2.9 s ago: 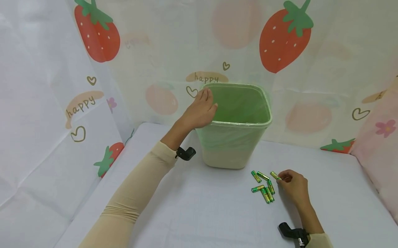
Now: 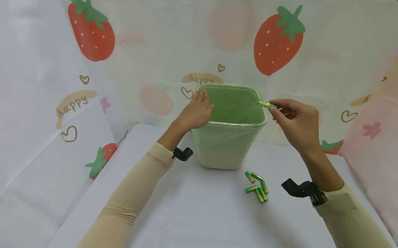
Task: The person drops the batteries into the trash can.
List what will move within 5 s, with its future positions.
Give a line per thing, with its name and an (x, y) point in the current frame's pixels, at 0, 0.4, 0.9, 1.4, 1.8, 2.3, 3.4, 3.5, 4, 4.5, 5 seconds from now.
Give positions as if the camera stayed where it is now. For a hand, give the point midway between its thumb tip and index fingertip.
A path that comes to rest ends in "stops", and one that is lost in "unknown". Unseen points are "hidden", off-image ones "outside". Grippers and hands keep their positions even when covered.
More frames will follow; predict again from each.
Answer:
green and gold battery: (267, 105) (254, 101) (240, 102) (233, 104) hidden hidden hidden hidden hidden hidden hidden
right hand: (263, 107) (250, 103) (236, 104) (230, 104) (231, 103) (239, 105) (256, 140) (257, 144) (261, 159) (262, 170) (262, 174)

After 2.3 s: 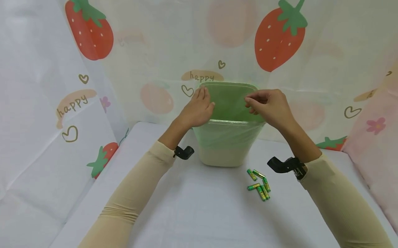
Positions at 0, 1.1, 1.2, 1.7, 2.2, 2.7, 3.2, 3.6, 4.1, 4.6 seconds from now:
right hand: (239, 102) (257, 138) (258, 142) (262, 157) (263, 168) (264, 172) (263, 177) (261, 179) (262, 182) (264, 187)

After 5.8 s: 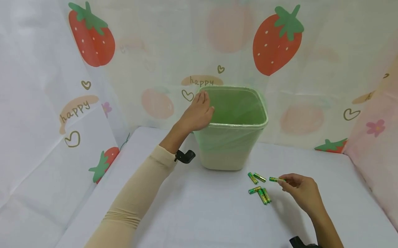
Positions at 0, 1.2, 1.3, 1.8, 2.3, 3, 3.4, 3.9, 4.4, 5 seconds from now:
green and gold battery: (277, 180) (278, 150) (277, 145) (268, 126) (262, 100) (242, 100) (238, 106) hidden hidden hidden
right hand: (270, 175) (271, 144) (270, 140) (261, 121) (255, 97) (237, 98) (233, 104) (234, 105) (238, 107) (249, 113)

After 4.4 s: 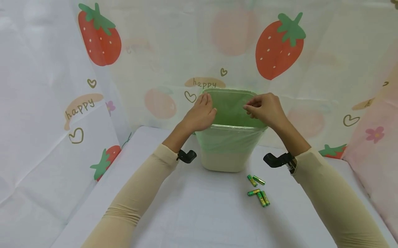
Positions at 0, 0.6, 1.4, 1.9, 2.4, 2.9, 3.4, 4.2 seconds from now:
right hand: (239, 109) (251, 115) (255, 147) (251, 167) (251, 180) (257, 184) (259, 187) (261, 192)

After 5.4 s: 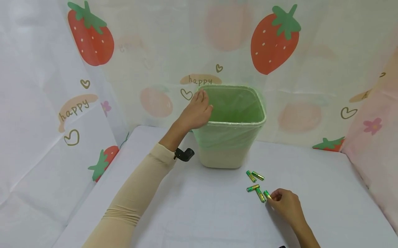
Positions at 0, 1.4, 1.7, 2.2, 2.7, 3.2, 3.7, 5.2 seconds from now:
green and gold battery: (269, 196) (269, 181) (269, 172) (268, 156) (265, 144) (263, 130) (255, 114) hidden
right hand: (263, 195) (264, 177) (264, 169) (263, 153) (260, 141) (259, 126) (251, 111) (231, 110)

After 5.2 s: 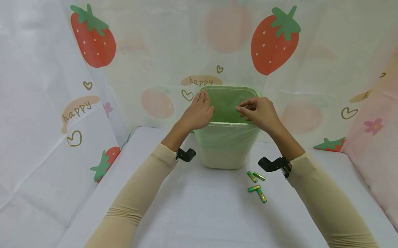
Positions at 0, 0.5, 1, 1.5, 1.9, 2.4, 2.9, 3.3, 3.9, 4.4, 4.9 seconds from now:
right hand: (232, 110) (236, 108) (244, 111) (252, 121) (255, 130) (256, 141) (258, 151) (258, 159) (257, 165) (258, 167) (257, 169)

